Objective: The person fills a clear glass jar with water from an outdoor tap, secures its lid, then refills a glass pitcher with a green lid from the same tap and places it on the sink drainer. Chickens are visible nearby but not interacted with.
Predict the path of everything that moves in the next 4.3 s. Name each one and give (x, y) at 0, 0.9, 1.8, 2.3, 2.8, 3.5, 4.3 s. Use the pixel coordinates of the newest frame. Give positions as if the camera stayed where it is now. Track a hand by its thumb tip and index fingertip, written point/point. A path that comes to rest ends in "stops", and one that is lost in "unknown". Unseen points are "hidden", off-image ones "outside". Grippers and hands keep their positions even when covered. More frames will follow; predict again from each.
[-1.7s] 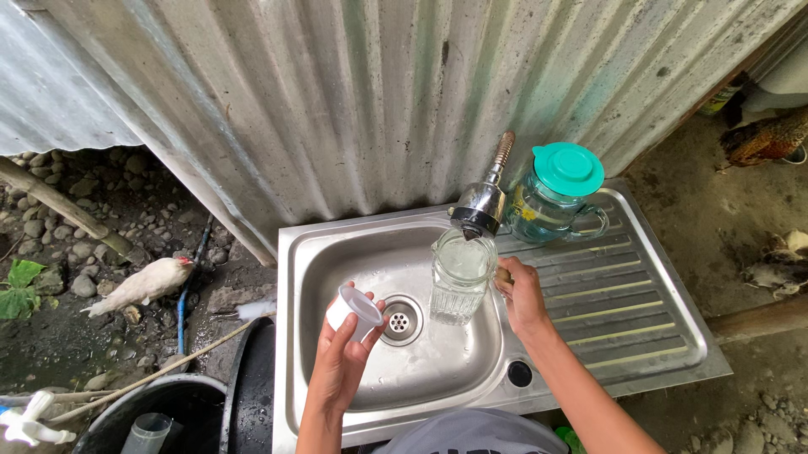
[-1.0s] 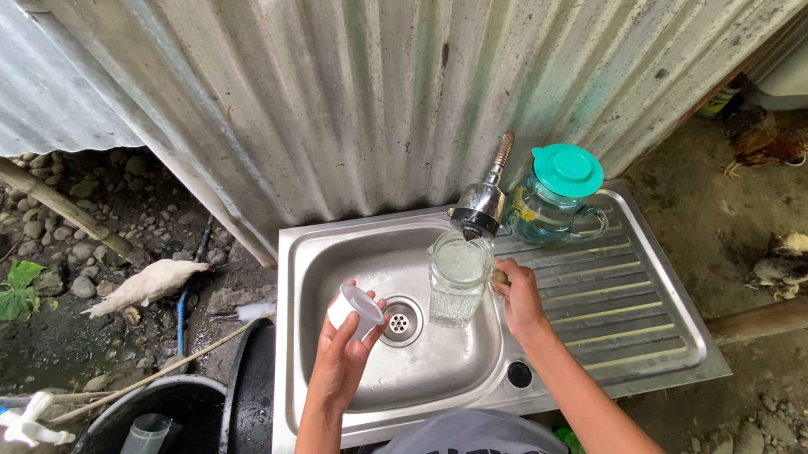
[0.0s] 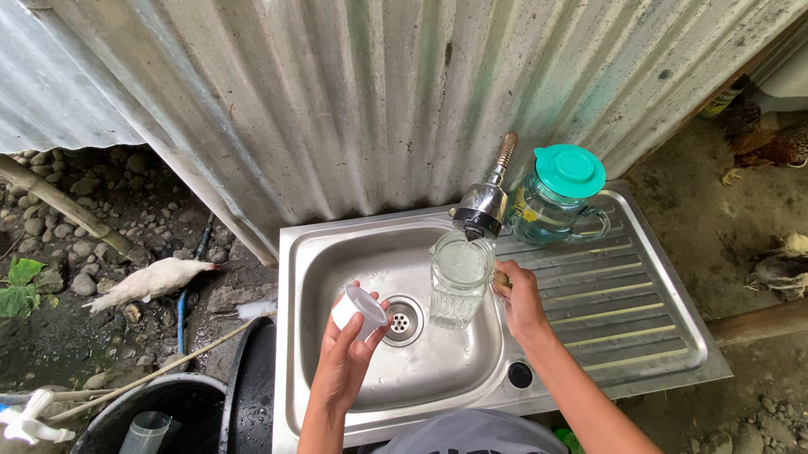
ribbed clear glass jar: (461, 280) (517, 289) (601, 309) (625, 303) (788, 329) stops
white plastic lid: (360, 311) (425, 239) (444, 250) (516, 304) (548, 313) (701, 299) (691, 294)
left hand: (361, 313)/(356, 286) (438, 248)/(432, 220) (470, 258)/(430, 233) (496, 261)/(518, 276) (530, 271)/(559, 292) (611, 324)/(597, 276) (670, 333)/(671, 262)
right hand: (502, 261)/(511, 287) (565, 290)/(568, 317) (644, 322)/(638, 351) (657, 316)/(651, 335) (659, 338)/(676, 326) (697, 325)/(717, 301) (722, 321)/(724, 280)

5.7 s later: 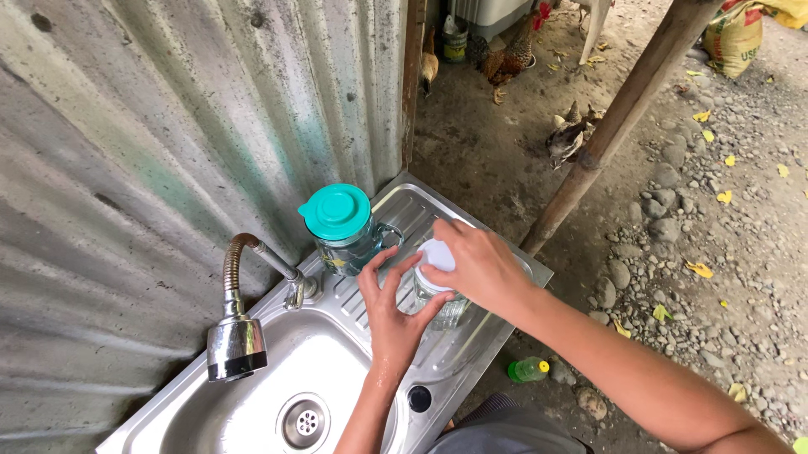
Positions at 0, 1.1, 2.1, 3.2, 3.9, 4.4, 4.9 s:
ribbed clear glass jar: (442, 300) (442, 227) (396, 201) (392, 193) stops
white plastic lid: (436, 262) (432, 198) (382, 161) (381, 153) stops
glass pitcher with yellow print: (346, 248) (346, 248) (346, 248) (346, 248) (348, 261) (356, 268) (380, 406)
green plastic lid: (337, 211) (337, 211) (337, 211) (337, 211) (327, 226) (337, 230) (335, 396)
left hand: (453, 298)/(416, 256) (456, 246)/(402, 209) (390, 200)/(364, 174) (410, 314)/(332, 278) (366, 286)/(312, 270) (374, 330)/(319, 317) (358, 406)/(300, 373)
right hand: (422, 268)/(442, 240) (458, 192)/(448, 196) (399, 153)/(394, 160) (450, 250)/(437, 200) (366, 253)/(380, 260) (376, 246)/(394, 260) (386, 354)/(420, 353)

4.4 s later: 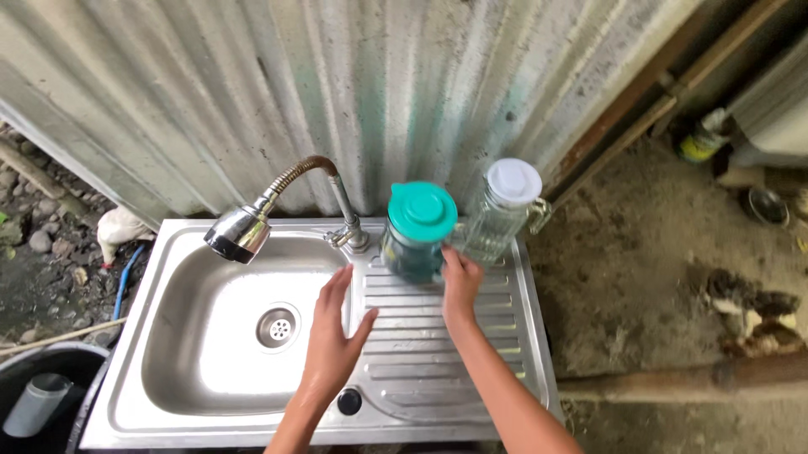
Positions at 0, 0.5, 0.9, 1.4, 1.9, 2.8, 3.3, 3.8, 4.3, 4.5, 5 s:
glass pitcher with yellow print: (414, 250) (319, 374) outside outside outside (11, 400) outside (37, 370) (41, 370) (37, 374) outside
green plastic lid: (422, 211) (283, 340) outside outside outside outside outside outside outside outside outside
left hand: (376, 310)/(348, 265) (305, 355)/(287, 297) outside/(88, 407) outside outside outside outside outside outside outside outside
right hand: (446, 246)/(450, 269) (372, 334)/(397, 358) (237, 393)/(268, 412) (98, 424)/(127, 434) (65, 412)/(95, 415) (42, 380)/(69, 364) (17, 387)/(52, 372) (42, 395)/(51, 387) (45, 416)/(51, 409) (44, 418)/(50, 414) (56, 363)/(91, 371)

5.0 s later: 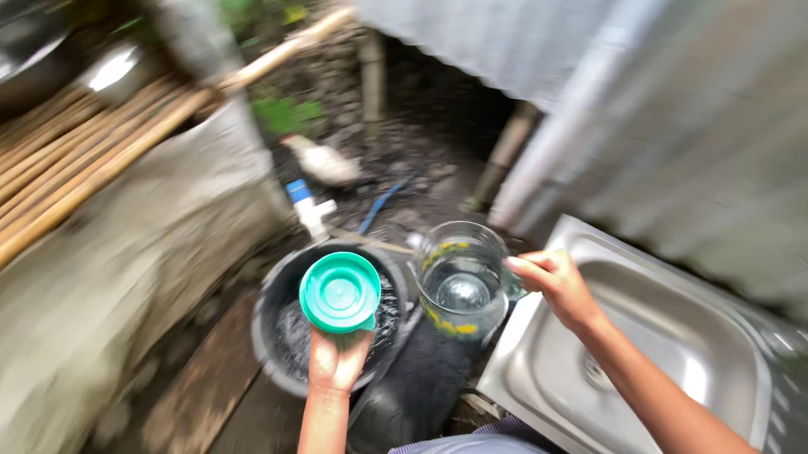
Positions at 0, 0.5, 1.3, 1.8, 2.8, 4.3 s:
glass pitcher with yellow print: (462, 282) (698, 386) outside outside (641, 293) (653, 283)
green plastic lid: (340, 293) (566, 280) (750, 388) (737, 360) (726, 376) (726, 376)
chrome tap handle: hidden hidden outside outside hidden (762, 201)
left hand: (314, 300)/(338, 282) (567, 268)/(589, 275) (765, 406)/(807, 387) (764, 376)/(800, 348) (636, 230)/(627, 221) (669, 213)/(653, 226)
right hand: (511, 264)/(533, 287) (797, 442)/outside outside outside (706, 318)/(712, 350) (718, 312)/(720, 343)

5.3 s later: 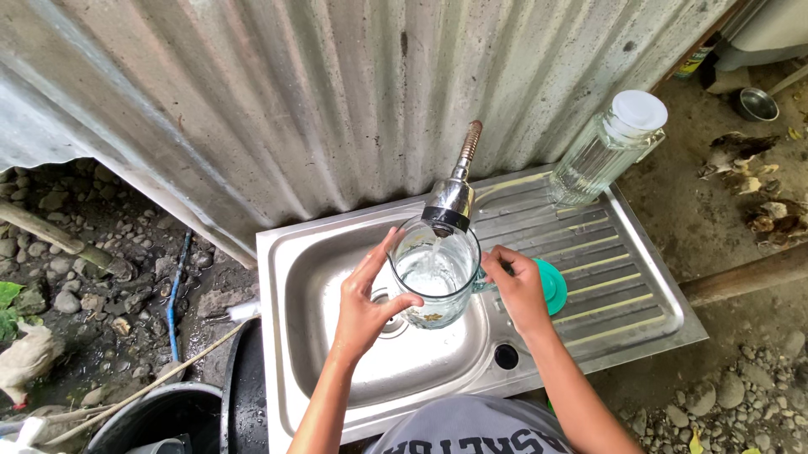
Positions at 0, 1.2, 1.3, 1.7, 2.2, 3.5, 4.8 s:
glass pitcher with yellow print: (434, 271) (428, 277) (429, 276) (430, 276) (431, 276) (441, 276) (417, 274)
left hand: (428, 307)/(398, 231) (424, 311)/(393, 240) (424, 312)/(393, 240) (426, 310)/(394, 237) (424, 309)/(395, 239) (437, 313)/(390, 243) (409, 305)/(374, 232)
right hand: (482, 258)/(489, 277) (476, 265)/(485, 279) (476, 265)/(484, 278) (477, 264)/(485, 278) (477, 265)/(486, 279) (487, 260)/(494, 269) (463, 264)/(471, 262)

